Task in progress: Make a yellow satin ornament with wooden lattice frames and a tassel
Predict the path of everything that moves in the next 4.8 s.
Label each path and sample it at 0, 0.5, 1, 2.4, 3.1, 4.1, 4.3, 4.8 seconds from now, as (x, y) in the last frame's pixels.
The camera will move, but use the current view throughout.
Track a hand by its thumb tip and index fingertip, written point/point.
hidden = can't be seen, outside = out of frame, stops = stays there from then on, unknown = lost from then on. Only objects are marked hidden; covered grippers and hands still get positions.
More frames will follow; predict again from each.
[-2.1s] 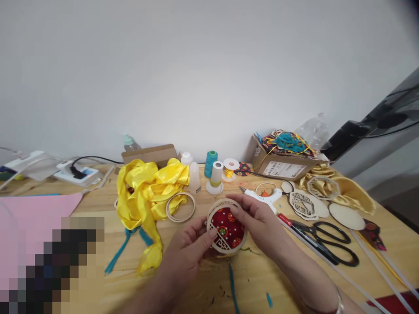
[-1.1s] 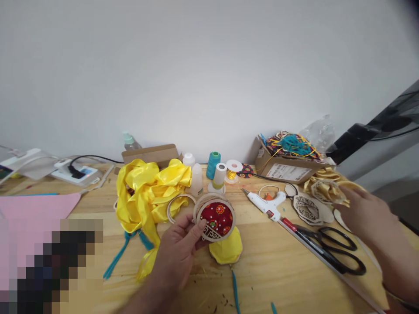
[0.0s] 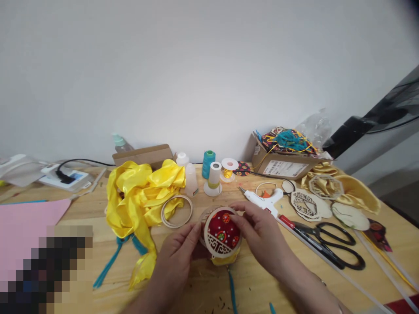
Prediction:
round wooden lattice frame with red patterned fabric: (223, 232) (267, 214) (343, 212) stops
carved wooden lattice frame: (304, 204) (304, 204) (304, 204) (336, 196) stops
thin wooden ring: (177, 211) (177, 211) (177, 211) (178, 210) (175, 210) (225, 238) (228, 245) (226, 234)
left hand: (204, 224)/(213, 223) (199, 225)/(208, 221) (189, 220)/(195, 217) (183, 214)/(184, 209) (173, 221)/(176, 223) (208, 261)/(218, 255) (208, 275)/(223, 268) (207, 255)/(226, 248)
right hand: (234, 213)/(228, 212) (281, 202)/(276, 204) (348, 192)/(345, 195) (335, 191)/(345, 188) (242, 250)/(243, 261) (241, 218)/(242, 241) (242, 221)/(244, 236) (232, 216)/(232, 221)

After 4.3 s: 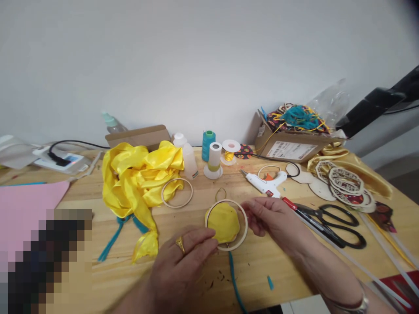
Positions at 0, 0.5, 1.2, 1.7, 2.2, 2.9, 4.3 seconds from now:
thin wooden ring: (227, 225) (225, 214) (224, 223) (225, 227) (222, 234) (191, 206) (187, 198)
left hand: (206, 253)/(221, 246) (205, 235)/(224, 228) (219, 242)/(213, 206) (224, 257)/(215, 204) (222, 260)/(217, 208) (199, 212)/(189, 191) (186, 206)/(188, 191)
right hand: (242, 203)/(243, 217) (231, 198)/(232, 202) (231, 207)/(231, 210) (230, 213)/(225, 205) (227, 220)/(222, 211) (245, 182)/(242, 194) (310, 181)/(328, 154)

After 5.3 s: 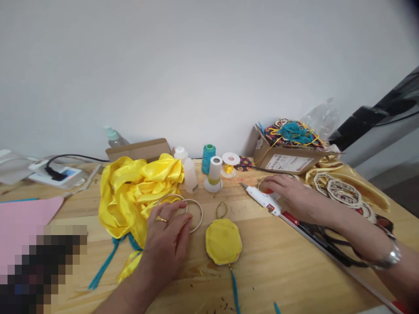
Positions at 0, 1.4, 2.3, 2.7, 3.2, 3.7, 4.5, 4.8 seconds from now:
white cone spool of gold thread: (214, 174) (214, 174) (219, 168) (217, 167) hidden hidden (221, 168) (221, 168)
white reel of yellow ribbon: (230, 164) (222, 158) hidden hidden (227, 155) stops
left hand: (185, 223)/(192, 218) (185, 225)/(193, 221) (186, 227)/(193, 223) (185, 226)/(193, 222) (186, 227)/(194, 222) (185, 227)/(194, 220) (193, 231)/(200, 218) (202, 243)/(208, 232)
right hand: (279, 199)/(260, 190) (222, 161)/(216, 148) (220, 160)/(218, 155) (217, 163)/(218, 155) (188, 168)/(180, 156) (190, 163)/(184, 149) (256, 239)/(269, 261) (257, 240)/(266, 259)

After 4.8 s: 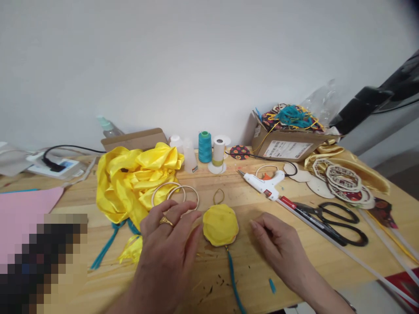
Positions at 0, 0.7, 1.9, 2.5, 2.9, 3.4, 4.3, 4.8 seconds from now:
white hot glue gun: (264, 184) (263, 184) (302, 129) (258, 192) (253, 200) (248, 201) (248, 201) (253, 198)
left hand: (197, 225)/(203, 214) (185, 225)/(178, 207) (184, 227)/(185, 217) (199, 231)/(207, 227) (204, 231)/(211, 230) (214, 242)/(209, 231) (216, 239)/(210, 232) (215, 240)/(209, 235)
right hand: (253, 222)/(262, 240) (282, 184)/(266, 176) (302, 143)/(291, 137) (253, 206)/(258, 203) (246, 214)/(254, 211) (240, 213)/(254, 211) (240, 212)/(257, 210) (246, 207)/(262, 208)

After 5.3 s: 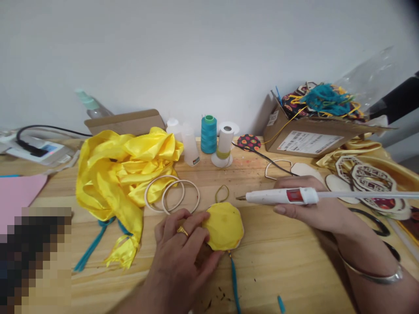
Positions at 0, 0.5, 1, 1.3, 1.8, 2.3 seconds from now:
white hot glue gun: (283, 196) (268, 203) (284, 202) (287, 212) (284, 212) (282, 210)
left hand: (215, 243)/(209, 240) (216, 243)/(210, 238) (215, 242)/(209, 239) (214, 237)/(208, 235) (211, 236)/(212, 232) (212, 236)/(215, 233)
right hand: (271, 207)/(286, 209) (256, 213)/(278, 214) (271, 214)/(286, 214) (278, 228)/(290, 222) (275, 227)/(289, 221) (274, 224)/(291, 220)

